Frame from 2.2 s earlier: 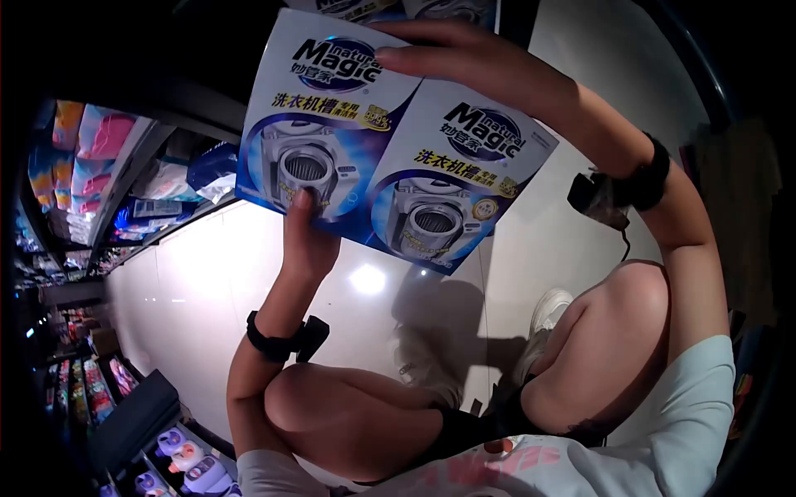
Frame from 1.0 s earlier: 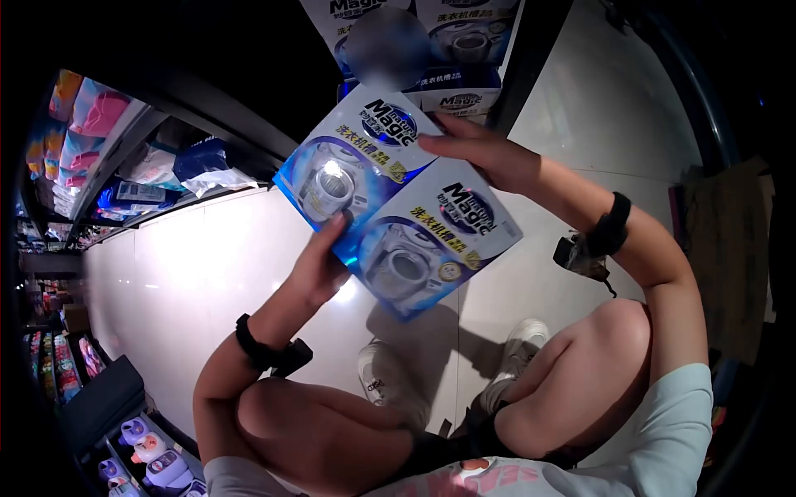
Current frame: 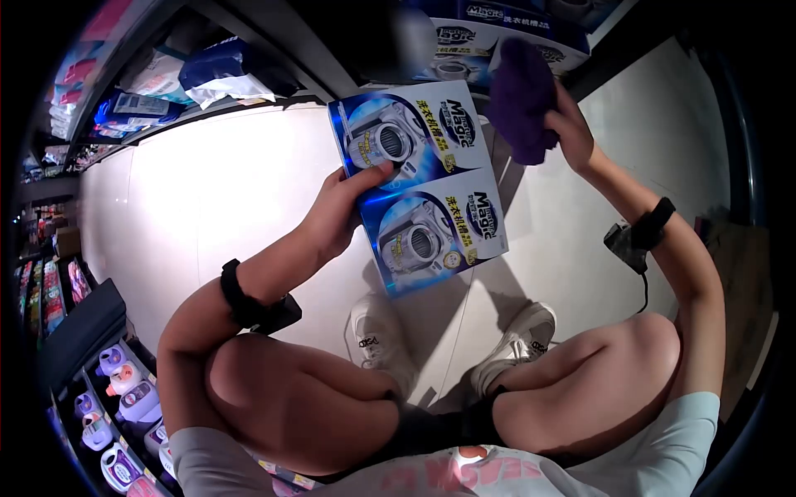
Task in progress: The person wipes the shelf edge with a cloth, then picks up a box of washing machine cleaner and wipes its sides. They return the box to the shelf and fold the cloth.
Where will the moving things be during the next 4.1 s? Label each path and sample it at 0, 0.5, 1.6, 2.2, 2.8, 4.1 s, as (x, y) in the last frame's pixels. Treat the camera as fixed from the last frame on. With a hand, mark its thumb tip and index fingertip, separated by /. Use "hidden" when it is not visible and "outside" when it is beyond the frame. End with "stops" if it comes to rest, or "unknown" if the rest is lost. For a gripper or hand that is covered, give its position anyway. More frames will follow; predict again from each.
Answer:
blue and white washing machine cleaner box: (420, 186) (430, 204) (416, 242) (443, 176) (437, 173) (451, 166)
purple cloth: (522, 102) (420, 121) (457, 168) (488, 171) (480, 157) (530, 199)
left hand: (390, 163)/(395, 164) (421, 193)/(414, 179) (436, 233)/(416, 208) (439, 196)/(435, 163) (389, 199)/(392, 173) (455, 182)/(451, 152)
right hand: (535, 119)/(524, 94) (446, 139)/(409, 97) (474, 182)/(457, 158) (508, 188)/(484, 147) (501, 176)/(471, 144) (528, 176)/(514, 174)

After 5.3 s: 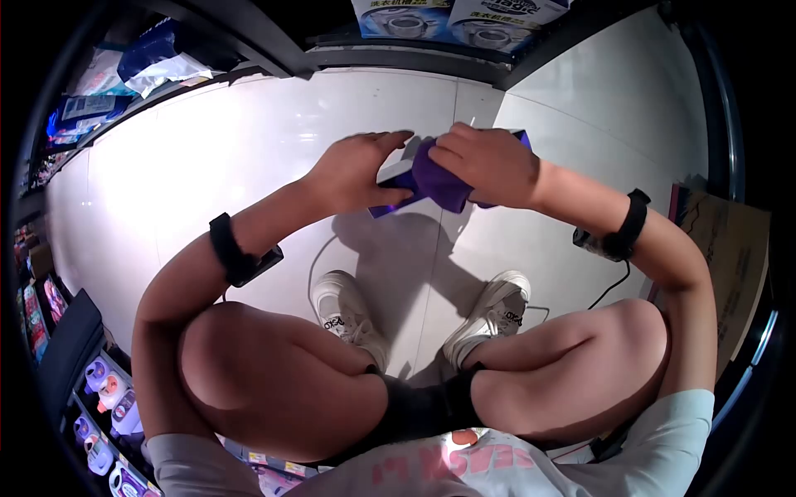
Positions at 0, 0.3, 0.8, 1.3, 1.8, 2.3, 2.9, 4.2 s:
blue and white washing machine cleaner box: (417, 186) (446, 185) (453, 196) (447, 167) (442, 154) outside outside outside
purple cloth: (440, 176) (533, 158) (426, 165) (495, 140) (509, 130) (568, 149) stops
left hand: (400, 195)/(407, 131) (411, 226)/(424, 180) (400, 224)/(415, 196) (378, 178)/(395, 120) (376, 171)/(377, 146) outside outside unknown
right hand: (471, 188)/(440, 156) (501, 137)/(505, 135) (434, 172)/(425, 171) (522, 172)/(500, 129) (508, 192)/(507, 175) (601, 22)/outside unknown

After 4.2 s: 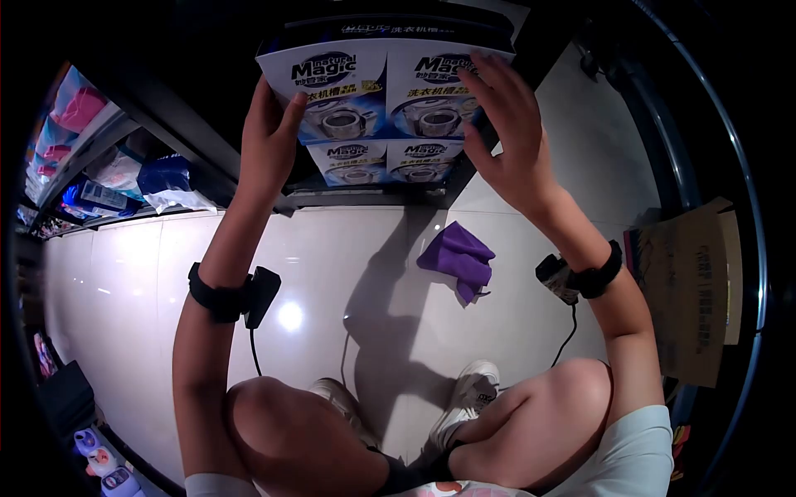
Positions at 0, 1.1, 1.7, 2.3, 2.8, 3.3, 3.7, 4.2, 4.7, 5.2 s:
blue and white washing machine cleaner box: (386, 87) (388, 104) stops
purple cloth: (458, 260) (451, 256) (450, 251) (422, 255) (433, 252) (428, 250) (435, 234) (436, 244) (430, 224) (421, 225)
left hand: (307, 94)/(291, 71) (340, 198)/(340, 154) (329, 218)/(343, 187) (314, 211)/(342, 188) (311, 205)/(339, 186) (306, 206)/(336, 187) (385, 259)/(407, 215) (434, 253)/(438, 242) (435, 238)/(424, 196) (409, 223)/(427, 198)
right hand: (474, 124)/(465, 75) (474, 269)/(469, 256) (464, 280)/(445, 255) (414, 238)/(412, 231) (443, 228)/(436, 233) (434, 231)/(431, 232) (454, 205)/(447, 203) (451, 209)/(443, 210) (448, 207)/(446, 200) (440, 215)/(440, 196)

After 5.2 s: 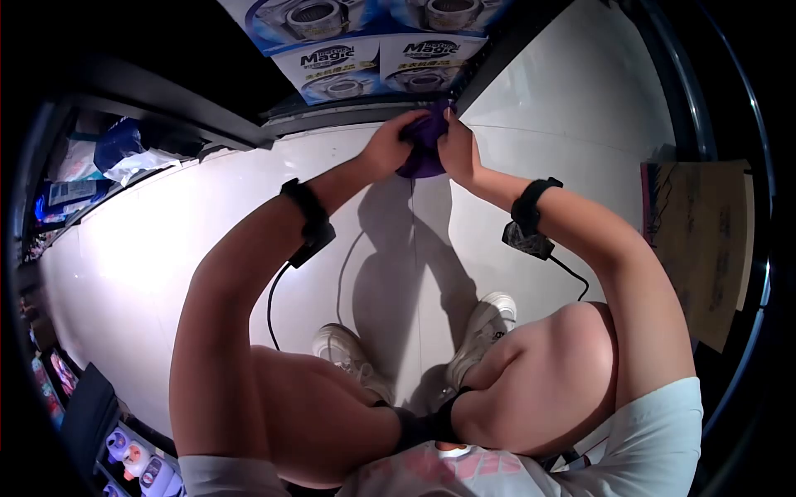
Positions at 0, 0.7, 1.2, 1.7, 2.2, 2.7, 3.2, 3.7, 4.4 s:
purple cloth: (425, 143) (449, 149) (404, 141) (420, 147) (414, 144) (408, 146) (351, 182) (276, 154) (336, 151)
left hand: (409, 140)/(430, 110) (437, 151)/(446, 120) (391, 147)/(393, 121) (413, 145)/(416, 126) (405, 162)/(404, 136) (397, 145)/(398, 122) (342, 196)/(333, 173) (271, 157)/(263, 147) (327, 165)/(322, 147)
right hand: (446, 130)/(444, 108) (461, 132)/(454, 115) (417, 123)/(410, 112) (432, 123)/(427, 115) (427, 131)/(423, 122) (419, 118)/(419, 116) (351, 160)/(345, 154) (278, 134)/(270, 125) (354, 144)/(346, 133)

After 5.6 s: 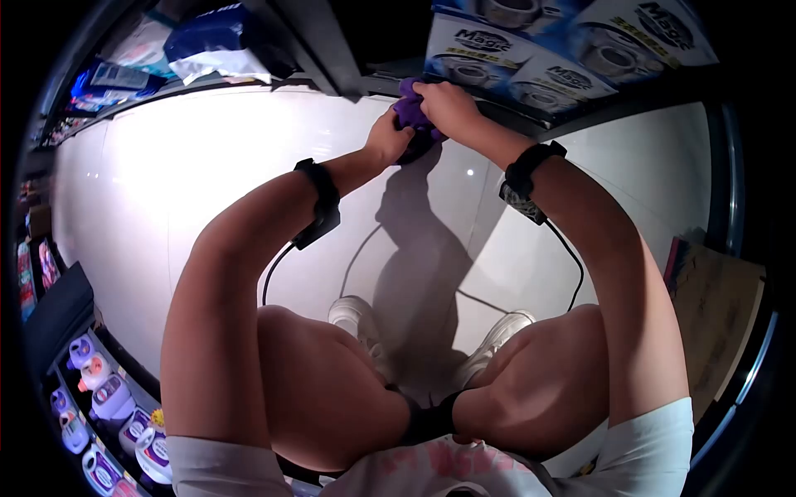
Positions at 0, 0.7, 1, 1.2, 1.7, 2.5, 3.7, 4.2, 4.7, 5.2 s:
purple cloth: (414, 118) (423, 147) (432, 129) (463, 131) (511, 195) (450, 214) (473, 195) (469, 207) (492, 202) (507, 178)
left hand: (410, 129)/(408, 115) (412, 153)/(407, 126) (423, 135)/(421, 102) (453, 144)/(453, 113) (483, 209)/(486, 164) (447, 209)/(458, 204) (458, 207)/(489, 180) (443, 207)/(436, 158) (509, 212)/(505, 205) (511, 188)/(515, 186)
right hand: (429, 104)/(418, 92) (430, 123)/(419, 108) (448, 111)/(438, 96) (481, 116)/(470, 105) (539, 173)/(524, 166) (495, 203)/(475, 158) (518, 186)/(499, 181) (514, 164)/(512, 171) (542, 135)/(535, 140) (537, 145)/(536, 134)

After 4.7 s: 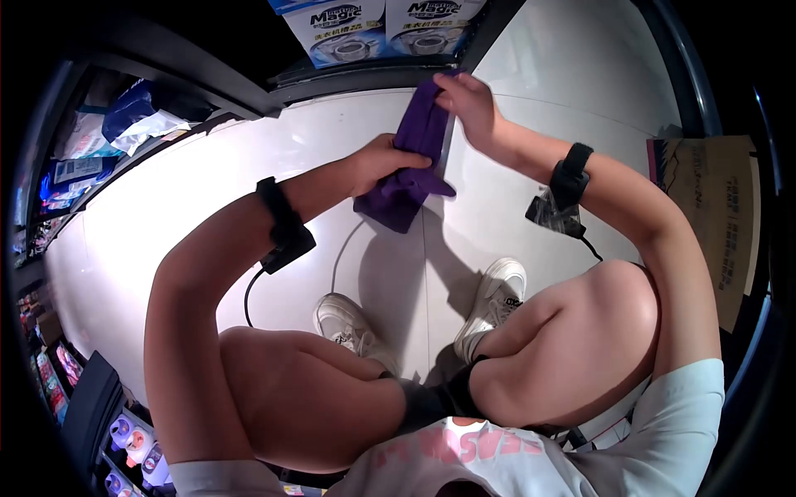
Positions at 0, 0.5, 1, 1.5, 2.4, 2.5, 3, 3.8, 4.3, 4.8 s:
purple cloth: (412, 155) (425, 129) (414, 136) (368, 152) (391, 134) (395, 132) (400, 123) (406, 136) (407, 128) (383, 114)
left hand: (429, 158)/(429, 154) (430, 136)/(438, 134) (425, 143)/(428, 143) (372, 144)/(373, 143) (390, 154)/(391, 125) (394, 140)/(390, 115) (400, 146)/(399, 107) (403, 144)/(391, 107) (416, 116)/(409, 79) (377, 115)/(376, 80)
right hand: (437, 74)/(434, 82) (443, 87)/(438, 77) (431, 92)/(430, 74) (354, 108)/(370, 97) (401, 98)/(391, 127) (398, 100)/(388, 126) (413, 92)/(405, 99) (420, 94)/(431, 102) (423, 78)/(425, 80) (400, 77)/(396, 78)

